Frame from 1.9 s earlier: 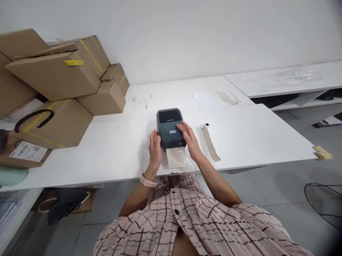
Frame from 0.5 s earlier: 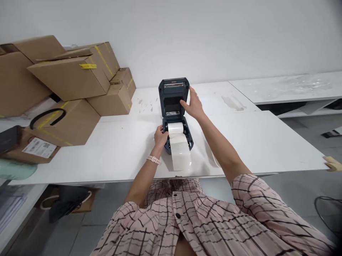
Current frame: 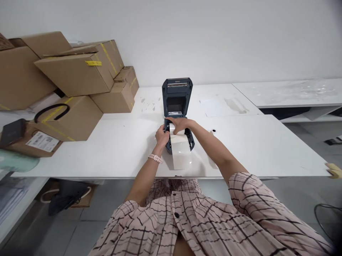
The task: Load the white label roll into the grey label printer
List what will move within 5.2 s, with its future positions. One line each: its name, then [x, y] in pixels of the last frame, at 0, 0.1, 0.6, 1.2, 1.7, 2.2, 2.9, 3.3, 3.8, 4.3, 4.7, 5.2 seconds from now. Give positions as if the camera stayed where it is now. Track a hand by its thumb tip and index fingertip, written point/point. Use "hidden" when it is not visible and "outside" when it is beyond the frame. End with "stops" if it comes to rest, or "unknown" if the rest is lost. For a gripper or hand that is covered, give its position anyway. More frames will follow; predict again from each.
grey label printer with hinged lid: [177, 116] [177, 116] [177, 116] [177, 116] [177, 116] [177, 116] [177, 116] [177, 116] [177, 116] [177, 116] [177, 118] [178, 130]
large white label roll: [177, 129] [177, 129] [204, 116] [197, 123] stops
small white paper roll: [212, 132] [212, 132] [212, 132] [212, 132] [182, 122] [175, 131] stops
left hand: [168, 133]/[167, 125] [168, 133]/[167, 125] [167, 133]/[166, 125] [167, 133]/[167, 125] [168, 133]/[167, 124] [169, 133]/[167, 125] [171, 131]/[167, 124] [172, 131]/[167, 124] [173, 131]/[167, 125] [178, 138]/[164, 129] [180, 149]/[165, 136] [168, 135]/[157, 130]
right hand: [175, 135]/[166, 118] [176, 135]/[165, 118] [205, 123]/[201, 102] [214, 132]/[209, 124] [181, 127]/[178, 122] [177, 134]/[172, 132] [176, 146]/[171, 143] [177, 147]/[172, 143] [178, 147]/[174, 144] [193, 111]/[193, 99] [196, 75]/[185, 79] [188, 134]/[194, 125]

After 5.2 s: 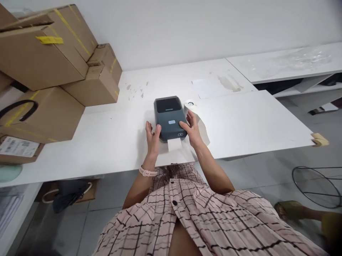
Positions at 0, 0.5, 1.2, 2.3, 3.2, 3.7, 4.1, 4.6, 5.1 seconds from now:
grey label printer with hinged lid: [170, 118] [170, 118] [171, 117] [167, 104] stops
large white label roll: [190, 107] [190, 107] [190, 107] [190, 107] [190, 107] [190, 107] [190, 107] [190, 107] [198, 94]
small white paper roll: [169, 120] [169, 120] [169, 120] [169, 120] [168, 119] [250, 124] [205, 115] stops
left hand: [159, 125]/[147, 120] [165, 126]/[159, 121] [175, 143]/[172, 151] [163, 119]/[154, 109] [158, 121]/[153, 108] stops
right hand: [180, 121]/[186, 111] [181, 123]/[184, 113] [179, 125]/[180, 112] [167, 79]/[179, 52] [171, 122]/[165, 120] [250, 129]/[240, 123] [203, 120]/[204, 114] [198, 112]/[194, 100] [193, 94]/[190, 89]

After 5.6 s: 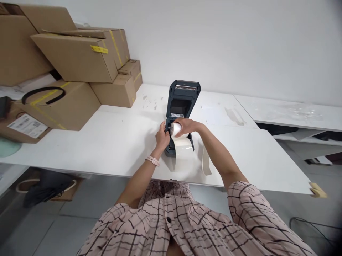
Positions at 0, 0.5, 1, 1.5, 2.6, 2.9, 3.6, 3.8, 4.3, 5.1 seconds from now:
grey label printer with hinged lid: [179, 118] [179, 118] [179, 118] [179, 118] [181, 132] [181, 133] [182, 135] [182, 135] [181, 133] [180, 119]
left hand: [167, 133]/[165, 121] [167, 133]/[166, 122] [169, 133]/[166, 127] [176, 142]/[166, 131] [172, 140]/[168, 133] [171, 139]/[167, 134] [182, 163]/[178, 169] [168, 158]/[167, 159] [168, 145]/[164, 136] [169, 133]/[166, 129]
right hand: [176, 137]/[173, 126] [175, 138]/[172, 129] [174, 151]/[172, 142] [201, 114]/[203, 103] [189, 141]/[192, 134] [190, 141]/[193, 134] [189, 143]/[193, 131] [181, 145]/[181, 133] [197, 149]/[199, 140] [187, 103]/[204, 88]

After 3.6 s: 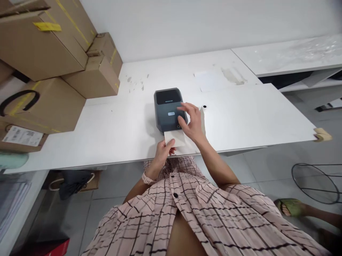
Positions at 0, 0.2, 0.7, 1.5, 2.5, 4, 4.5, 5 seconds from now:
grey label printer with hinged lid: [170, 110] [170, 110] [170, 108] [168, 94] stops
large white label roll: [168, 108] [168, 108] [168, 108] [168, 108] [191, 87] [190, 95] stops
small white paper roll: [204, 108] [204, 108] [204, 108] [204, 108] [204, 108] [167, 110] [169, 112] [169, 112]
left hand: [176, 139]/[174, 145] [162, 137]/[162, 138] [158, 124]/[154, 117] [160, 112]/[156, 109] [158, 113]/[158, 110] [159, 113]/[159, 109] [163, 111]/[159, 107] [163, 111]/[159, 107]
right hand: [179, 117]/[180, 103] [171, 121]/[168, 109] [189, 121]/[191, 112] [168, 72]/[184, 46] [191, 95]/[185, 68] [170, 111]/[162, 106] [173, 127]/[168, 124] [174, 127]/[168, 124]

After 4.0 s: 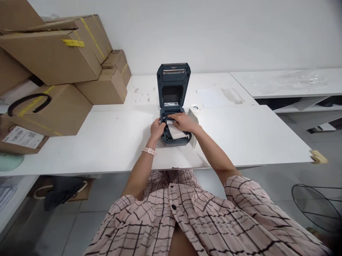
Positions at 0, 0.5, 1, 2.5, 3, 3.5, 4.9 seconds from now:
grey label printer with hinged lid: [173, 106] [173, 106] [173, 106] [175, 122] [174, 124] [175, 122] [177, 118]
left hand: [164, 124]/[164, 120] [168, 123]/[164, 118] [168, 123]/[164, 118] [166, 129]/[162, 125] [167, 129]/[164, 126] [166, 135]/[160, 132] [159, 116]/[155, 107]
right hand: [175, 124]/[168, 118] [178, 139]/[172, 136] [179, 139]/[173, 136] [184, 130]/[192, 117] [184, 130]/[188, 120] [185, 130]/[190, 120] [198, 114]/[199, 99]

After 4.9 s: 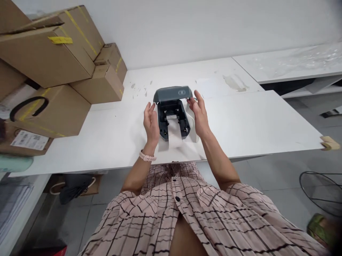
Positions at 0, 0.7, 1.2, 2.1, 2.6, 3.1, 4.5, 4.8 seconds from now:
grey label printer with hinged lid: [173, 111] [170, 99] stops
large white label roll: [191, 103] [191, 103] [191, 103] [191, 103] [192, 101] [170, 111] [171, 114] [171, 114]
small white paper roll: [172, 118] [171, 117] [172, 118] [208, 113] stops
left hand: [154, 111]/[150, 102] [164, 118]/[159, 105] [161, 118]/[157, 105] [161, 117]/[157, 105] [162, 117]/[156, 105] [161, 118]/[157, 105] [165, 117]/[162, 112] [171, 125]/[163, 116]
right hand: [194, 105]/[195, 89] [172, 116]/[169, 118] [172, 119]/[164, 118] [208, 118]/[207, 108] [192, 108]/[190, 99] [174, 119]/[167, 107] [171, 137]/[169, 127] [174, 127]/[170, 117]

